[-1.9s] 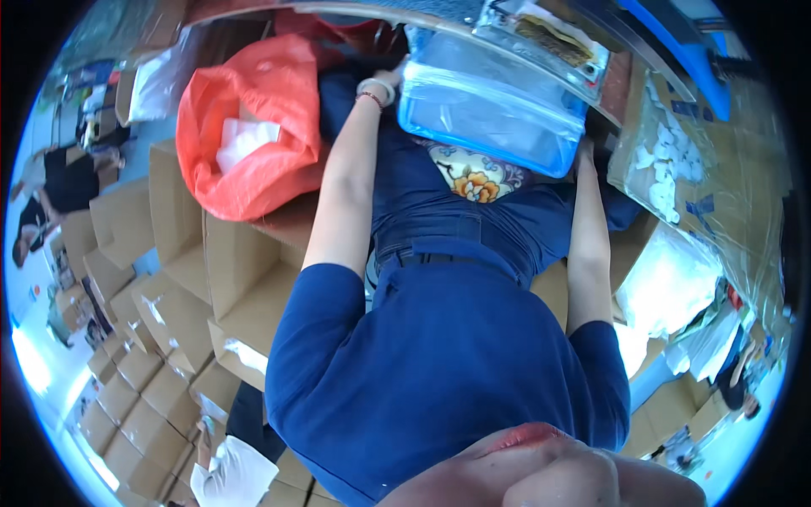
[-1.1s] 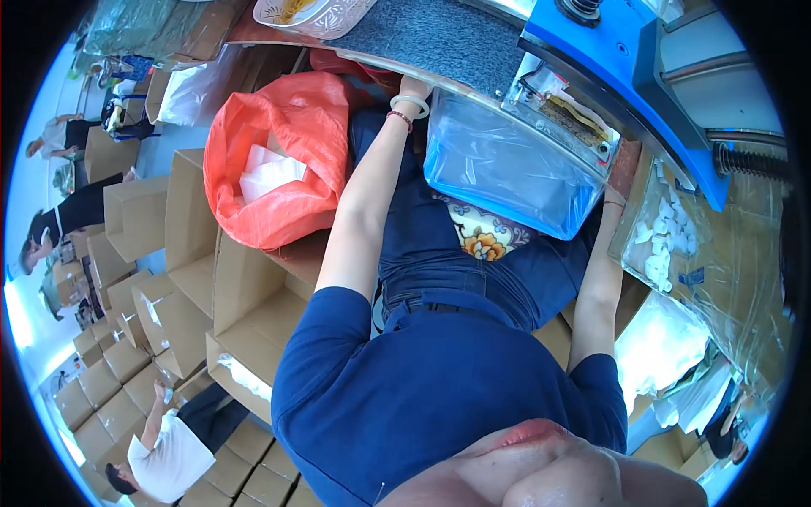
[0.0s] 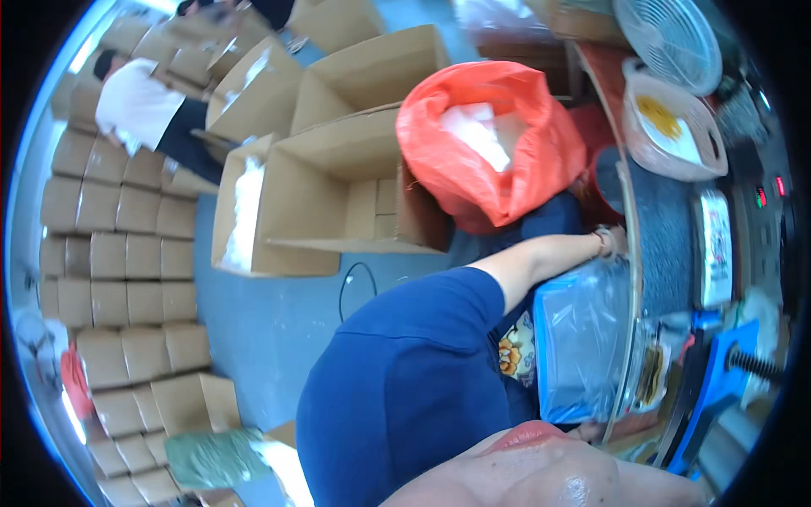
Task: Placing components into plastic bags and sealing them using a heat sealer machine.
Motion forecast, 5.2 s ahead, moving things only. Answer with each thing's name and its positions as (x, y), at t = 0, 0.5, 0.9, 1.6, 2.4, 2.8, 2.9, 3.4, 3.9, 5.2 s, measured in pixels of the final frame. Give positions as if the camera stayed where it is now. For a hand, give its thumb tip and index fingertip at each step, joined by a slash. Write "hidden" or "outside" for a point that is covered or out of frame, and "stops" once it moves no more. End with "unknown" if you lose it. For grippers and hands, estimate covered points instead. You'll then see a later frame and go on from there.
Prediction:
blue bin with clear plastic liner: (590, 340) (594, 340) (563, 369) (575, 354) (584, 342) (587, 340) (588, 344) (590, 352) stops
stack of whitish plastic pouches: (475, 132) (475, 132) (475, 132) (475, 132) (475, 132) (481, 144) (488, 149) (499, 113) (566, 320) (551, 327)
left hand: (628, 247)/(626, 245) (618, 268)/(624, 264) (594, 251)/(597, 249) (559, 345)/(562, 339) (509, 160)/(514, 156) (467, 141)/(476, 139) (468, 156)/(475, 156) (471, 115)/(474, 108) (544, 345)/(548, 340) (548, 320)/(561, 310)
right hand: (592, 408)/(598, 404) (594, 330)/(591, 330) (573, 318)/(575, 316) (611, 351)/(616, 354) (537, 368)/(546, 365) (538, 369)/(548, 365) (536, 372)/(546, 368) (551, 374)/(570, 367) (568, 362)/(566, 345) (559, 367)/(563, 356)

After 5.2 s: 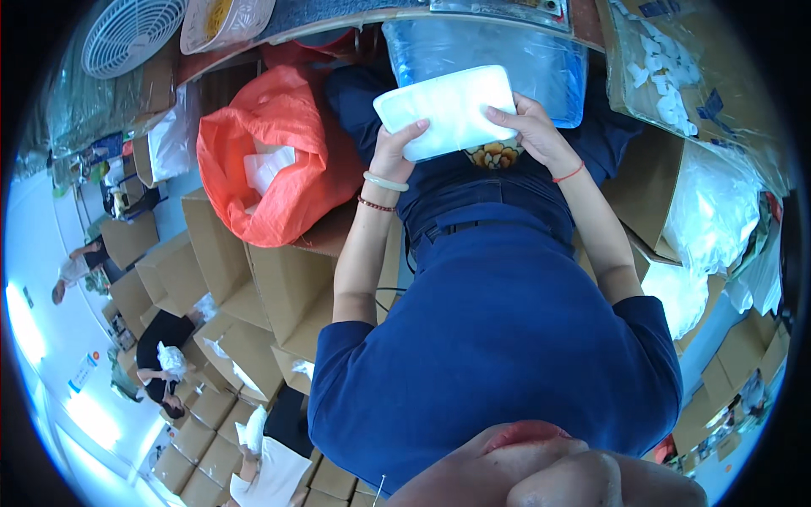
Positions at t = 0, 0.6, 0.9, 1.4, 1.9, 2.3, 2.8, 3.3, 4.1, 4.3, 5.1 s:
stack of whitish plastic pouches: (446, 112) (459, 99) (453, 120) (436, 75) (451, 112) (417, 142) (410, 162) (419, 168) (387, 107) (377, 101) (291, 102)
yellow rubber band: hidden hidden hidden (450, 88) (462, 125) hidden hidden hidden (374, 111) (358, 119) outside
left hand: (427, 124)/(423, 102) (455, 122)/(439, 91) (457, 131)/(461, 101) (425, 100)/(424, 69) (447, 143)/(440, 120) (383, 122)/(402, 124) (414, 127)/(419, 130) (404, 115)/(413, 114) (341, 174)/(350, 134) (352, 136)/(343, 117) (292, 143)/(264, 153)
right hand: (488, 110)/(480, 100) (539, 57)/(518, 78) (509, 78)/(478, 106) (544, 74)/(523, 69) (522, 84)/(494, 85) (414, 130)/(423, 124) (415, 137)/(407, 136) (414, 132)/(419, 126) (382, 93)/(380, 78) (364, 102)/(358, 85) (298, 74)/(299, 60)

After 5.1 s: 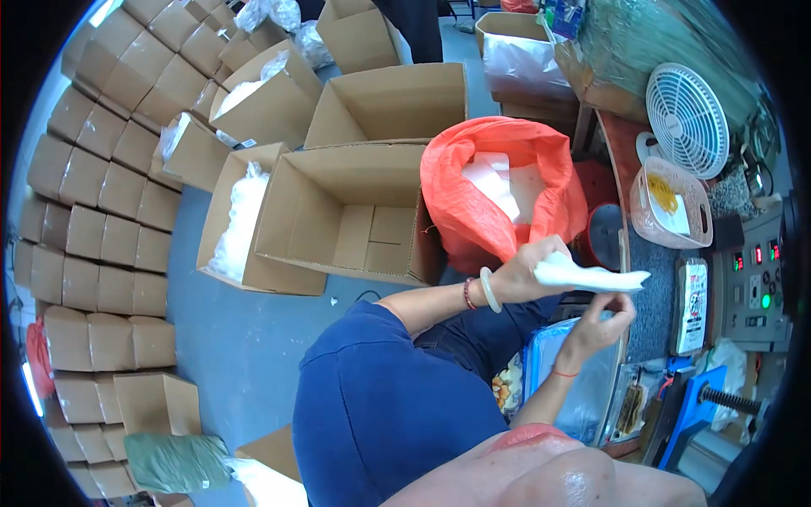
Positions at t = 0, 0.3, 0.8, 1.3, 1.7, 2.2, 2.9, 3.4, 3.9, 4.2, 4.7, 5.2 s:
stack of whitish plastic pouches: (588, 276) (546, 223) (661, 285) (700, 327) (710, 337) (687, 337) (683, 366) (680, 324) (689, 375) stops
yellow rubber band: (682, 254) (719, 225) hidden hidden hidden hidden hidden hidden hidden hidden hidden hidden
clear plastic pouch: hidden hidden hidden hidden hidden hidden hidden hidden (627, 319) (629, 315) (595, 392) (586, 421)
small white plastic spout: hidden hidden hidden hidden hidden hidden hidden hidden hidden (600, 483) (616, 440) (615, 424)
left hand: (567, 290)/(567, 264) (527, 246)/(522, 218) (595, 277)/(601, 253) (676, 300)/(685, 273) (667, 321)/(692, 292) (665, 319)/(688, 305) (665, 328)/(688, 319) (642, 304)/(645, 290) (612, 337)/(635, 330) (625, 324)/(631, 327) (590, 403)/(592, 400) (590, 415)/(585, 417)
right hand: (609, 290)/(618, 292) (715, 228)/(722, 224) (628, 330)/(639, 312) (671, 331)/(671, 346) (641, 332)/(659, 361) (602, 347)/(617, 343) (618, 326)/(637, 327) (567, 494)/(576, 495) (595, 482)/(605, 483) (601, 481)/(607, 483) (610, 445)/(622, 443) (612, 439)/(618, 436)

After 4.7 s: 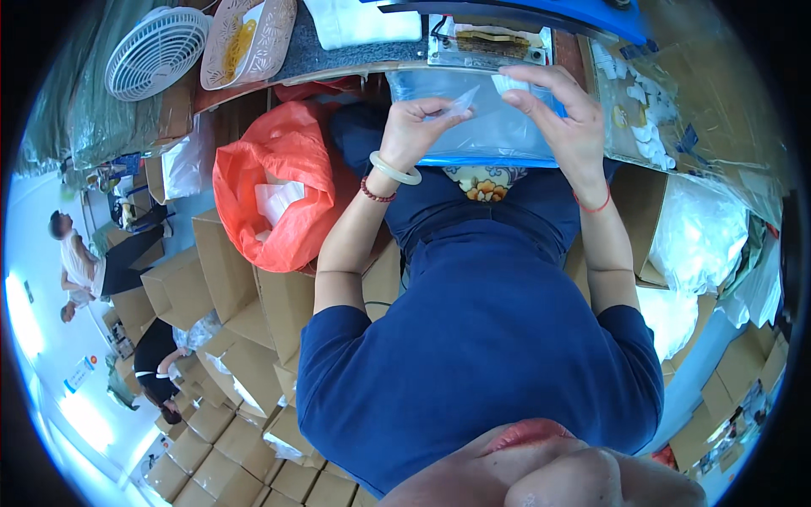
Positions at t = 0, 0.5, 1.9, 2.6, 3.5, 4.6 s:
clear plastic pouch: (459, 104) (499, 113) (483, 129) hidden hidden hidden
small white plastic spout: (509, 85) (510, 67) (488, 104) hidden hidden hidden
clear plastic pouch: hidden hidden (378, 57) (499, 131) (492, 74) hidden
small white plastic spout: hidden hidden (589, 91) (508, 102) hidden hidden
left hand: (465, 117)/(466, 110) (490, 109)/(497, 112) (387, 61)/(391, 49) (477, 130)/(482, 131) (392, 31)/(376, 5) (443, 100)/(441, 91)
right hand: (514, 97)/(513, 76) (525, 78)/(526, 64) (590, 101)/(594, 84) (514, 108)/(510, 88) (604, 77)/(597, 55) (510, 112)/(510, 90)

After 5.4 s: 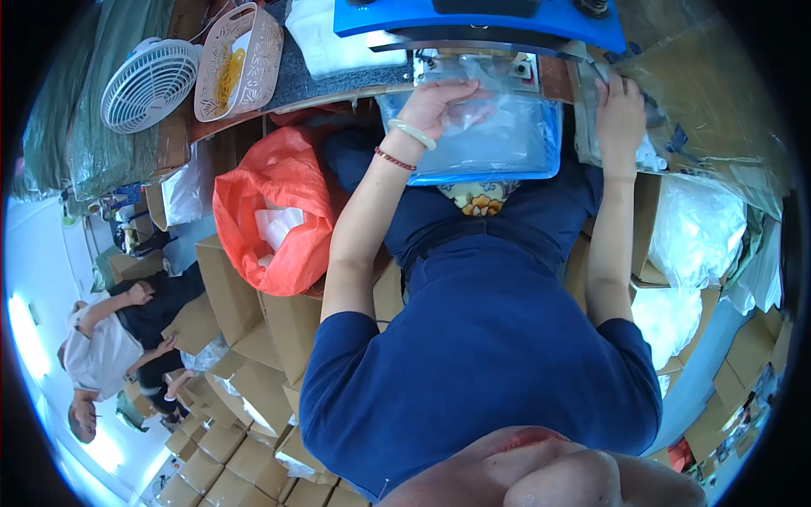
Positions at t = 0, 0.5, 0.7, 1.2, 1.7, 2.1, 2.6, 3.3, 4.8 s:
clear plastic pouch: hidden (370, 85) (362, 89) (428, 112) (481, 149) (472, 99) (477, 96) hidden hidden
small white plastic spout: hidden hidden (603, 86) (499, 118) (492, 121) hidden hidden hidden hidden
clear plastic pouch: hidden hidden hidden hidden hidden hidden (359, 88) (483, 147) hidden
small white plastic spout: hidden hidden hidden hidden hidden hidden (595, 94) (497, 113) hidden
left hand: (471, 83)/(482, 87) (392, 96)/(386, 74) (379, 93)/(379, 84) (435, 122)/(430, 112) (469, 146)/(475, 144) (468, 85)/(476, 85) (378, 97)/(378, 86) (466, 142)/(472, 142) (459, 152)/(466, 150)
right hand: (597, 85)/(599, 72) (594, 89)/(600, 76) (600, 91)/(610, 81) (507, 131)/(502, 110) (503, 122)/(495, 104) (610, 84)/(614, 74) (592, 102)/(599, 91) (498, 117)/(494, 105) (491, 131)/(487, 111)

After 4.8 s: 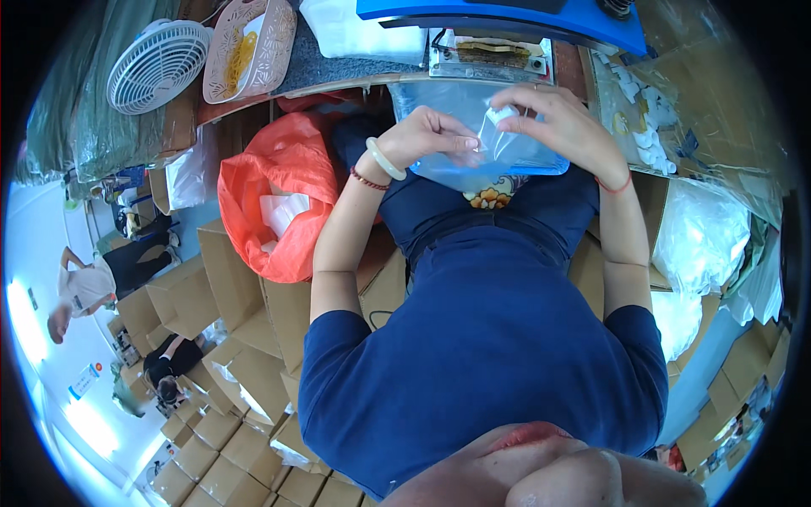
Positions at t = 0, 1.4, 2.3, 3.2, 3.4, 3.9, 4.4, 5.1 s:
clear plastic pouch: hidden (451, 99) (491, 87) hidden hidden hidden hidden hidden
clear plastic pouch: hidden hidden hidden (480, 144) (477, 90) (493, 85) (493, 85) hidden
small white plastic spout: hidden hidden hidden (502, 107) (483, 46) (487, 45) (492, 45) hidden
clear plastic pouch: hidden hidden hidden hidden hidden (395, 54) (372, 78) (492, 140)
small white plastic spout: hidden hidden hidden hidden hidden hidden (629, 99) (509, 108)
left hand: (472, 143)/(478, 142) (456, 112)/(453, 103) (423, 61)/(414, 48) (470, 133)/(476, 132) (479, 83)/(490, 83) (401, 71)/(395, 48) (385, 81)/(386, 73) (475, 137)/(481, 133)
right hand: (507, 124)/(504, 103) (522, 111)/(522, 83) (612, 82)/(615, 74) (512, 106)/(503, 85) (600, 91)/(604, 82) (627, 94)/(632, 77) (622, 99)/(630, 93) (516, 109)/(511, 91)

